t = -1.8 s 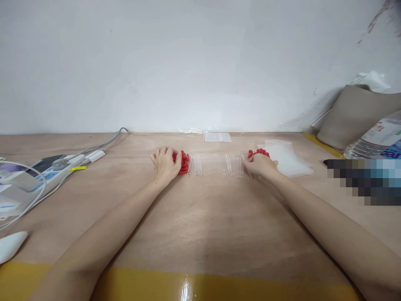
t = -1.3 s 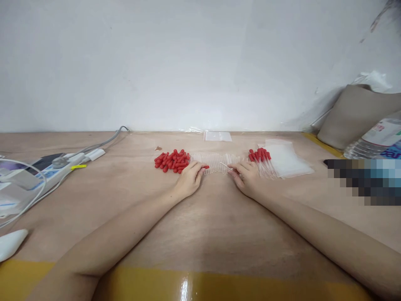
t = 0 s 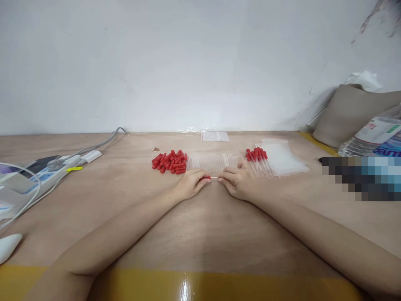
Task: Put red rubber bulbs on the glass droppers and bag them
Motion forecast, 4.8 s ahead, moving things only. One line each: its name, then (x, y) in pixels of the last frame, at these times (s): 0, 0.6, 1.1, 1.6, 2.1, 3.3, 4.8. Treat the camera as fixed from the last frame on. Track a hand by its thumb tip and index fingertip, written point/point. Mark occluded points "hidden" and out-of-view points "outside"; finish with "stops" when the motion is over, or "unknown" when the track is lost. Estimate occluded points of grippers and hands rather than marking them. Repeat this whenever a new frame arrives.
red rubber bulb: (207, 178) (208, 179) (235, 150) (252, 151) hidden hidden hidden
clear glass dropper tube: (218, 178) (217, 179) (246, 158) hidden hidden hidden hidden
red rubber bulb: hidden hidden hidden hidden hidden (190, 162) (208, 178)
clear glass dropper tube: hidden hidden hidden hidden hidden (221, 167) (219, 178)
left hand: (210, 179)/(211, 179) (212, 183)/(213, 180) (200, 172)/(200, 166) (199, 172)/(198, 170) (191, 166)/(184, 162) (190, 164)/(191, 163) (212, 182)/(213, 181)
right hand: (222, 178)/(218, 179) (216, 178)/(220, 188) (243, 158)/(244, 162) (252, 158)/(252, 159) (247, 164)/(251, 171) (227, 170)/(223, 170) (224, 179)/(221, 181)

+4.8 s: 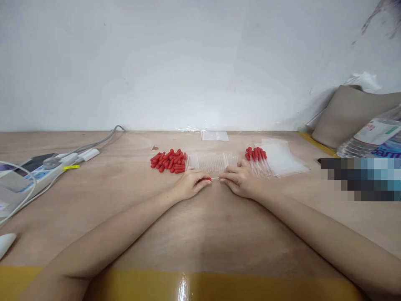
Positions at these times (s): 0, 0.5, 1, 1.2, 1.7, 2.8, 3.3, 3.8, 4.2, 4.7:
red rubber bulb: (207, 178) (206, 181) (219, 163) (242, 151) (239, 156) stops
clear glass dropper tube: (218, 178) (216, 180) (232, 167) (249, 160) hidden hidden hidden hidden hidden hidden
red rubber bulb: hidden hidden hidden hidden hidden (169, 152) (193, 155) (203, 168) (202, 169) (205, 176)
clear glass dropper tube: hidden hidden hidden hidden hidden (230, 161) (224, 160) (217, 169) (216, 172) (216, 175)
left hand: (211, 182)/(212, 181) (211, 183)/(212, 181) (203, 176)/(200, 162) (191, 166)/(190, 158) (189, 166)/(186, 161) (172, 151)/(173, 150) (192, 158)/(193, 156) (205, 170)/(199, 171) (207, 171)/(208, 169) (209, 177)/(211, 178)
right hand: (223, 179)/(220, 180) (217, 178)/(221, 188) (230, 169)/(233, 174) (246, 156)/(246, 158) (238, 162)/(242, 166) (231, 163)/(233, 165) (227, 165)/(224, 162) (222, 172)/(221, 171) (221, 175)/(219, 175) (222, 175)/(219, 178)

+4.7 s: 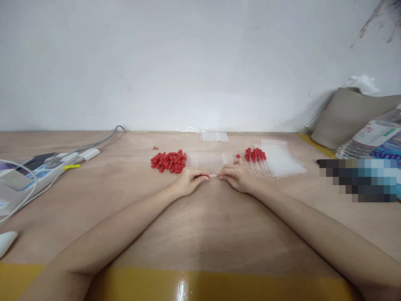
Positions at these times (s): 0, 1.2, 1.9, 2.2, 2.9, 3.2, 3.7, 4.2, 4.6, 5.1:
red rubber bulb: hidden hidden hidden hidden hidden hidden (198, 165) (201, 168) (203, 172) (202, 173)
clear glass dropper tube: hidden hidden hidden hidden hidden (234, 163) (224, 160) (214, 169) (214, 172) (214, 173)
left hand: (208, 178)/(211, 179) (210, 182)/(211, 181) (204, 179)/(207, 166) (204, 176)/(204, 171) (180, 156)/(177, 157) (179, 155)/(177, 157) (198, 166)/(199, 159) (203, 169)/(204, 169) (205, 173)/(208, 173) (206, 176)/(207, 175)
right hand: (221, 175)/(218, 178) (216, 179)/(217, 188) unknown

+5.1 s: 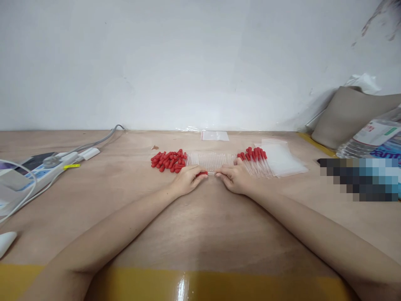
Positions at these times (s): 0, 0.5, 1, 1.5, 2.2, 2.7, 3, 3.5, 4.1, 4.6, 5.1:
red rubber bulb: (203, 173) (205, 178) (219, 155) (248, 151) hidden hidden hidden hidden hidden hidden hidden
clear glass dropper tube: (214, 173) (214, 178) (232, 162) hidden hidden hidden hidden hidden hidden hidden hidden
red rubber bulb: hidden hidden hidden hidden hidden hidden (197, 156) (203, 178) (203, 171) (203, 172) (203, 179)
clear glass dropper tube: hidden hidden hidden hidden hidden hidden (237, 158) (220, 168) (216, 172) (215, 175) (215, 178)
left hand: (207, 175)/(208, 175) (208, 179)/(209, 177) (205, 174)/(204, 160) (199, 172)/(197, 162) (182, 158)/(179, 157) (187, 155)/(183, 158) (191, 160)/(194, 159) (206, 181)/(207, 179) (203, 173)/(205, 172) (206, 175)/(208, 174) (207, 180)/(209, 180)
right hand: (218, 174)/(215, 175) (214, 176)/(214, 184) (229, 163)/(233, 169) (245, 160)/(249, 162) (236, 165)/(244, 168) (238, 163)/(244, 168) (239, 154)/(239, 155) (221, 173)/(217, 170) (219, 176)/(216, 174) (217, 178)/(217, 179) (218, 178)/(216, 179)

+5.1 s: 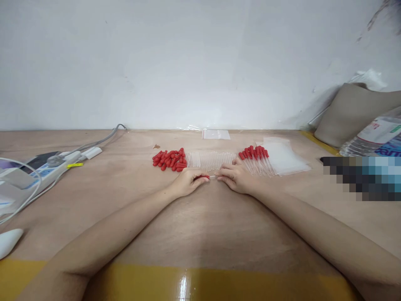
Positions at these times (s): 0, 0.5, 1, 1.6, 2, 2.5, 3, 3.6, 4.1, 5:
red rubber bulb: (205, 177) (204, 178) (204, 178) (200, 173) (201, 174) (234, 144) hidden hidden hidden hidden
clear glass dropper tube: (216, 176) (216, 178) (213, 177) (213, 172) (214, 174) (246, 152) hidden hidden hidden hidden
left hand: (209, 179)/(211, 179) (210, 181)/(210, 179) (210, 180)/(211, 179) (204, 175)/(205, 173) (204, 176)/(206, 174) (199, 173)/(197, 159) (197, 172)/(197, 163) (179, 163)/(177, 155) (184, 153)/(178, 154) (196, 184)/(199, 180)
right hand: (220, 176)/(217, 178) (218, 176)/(216, 179) (211, 176)/(213, 185) (218, 173)/(221, 179) (216, 173)/(224, 183) (245, 152)/(244, 156) (241, 160)/(247, 164) (235, 161)/(241, 167) (236, 162)/(241, 169) (232, 160)/(231, 158)

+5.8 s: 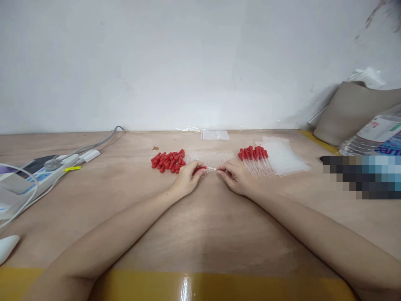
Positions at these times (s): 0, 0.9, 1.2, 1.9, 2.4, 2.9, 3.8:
red rubber bulb: (202, 168) (204, 178) (204, 179) (250, 149) hidden hidden hidden
clear glass dropper tube: (216, 169) (216, 177) (214, 178) hidden hidden hidden hidden
left hand: (205, 170)/(205, 170) (209, 180)/(210, 179) (210, 181)/(211, 179) (204, 179)/(207, 171) (189, 162)/(186, 159) (188, 149)/(179, 150) (201, 172)/(201, 167)
right hand: (220, 172)/(217, 172) (218, 178)/(217, 182) (216, 177)/(217, 185) (249, 156)/(249, 163) (235, 162)/(238, 166) (235, 162)/(238, 167) (224, 167)/(219, 165)

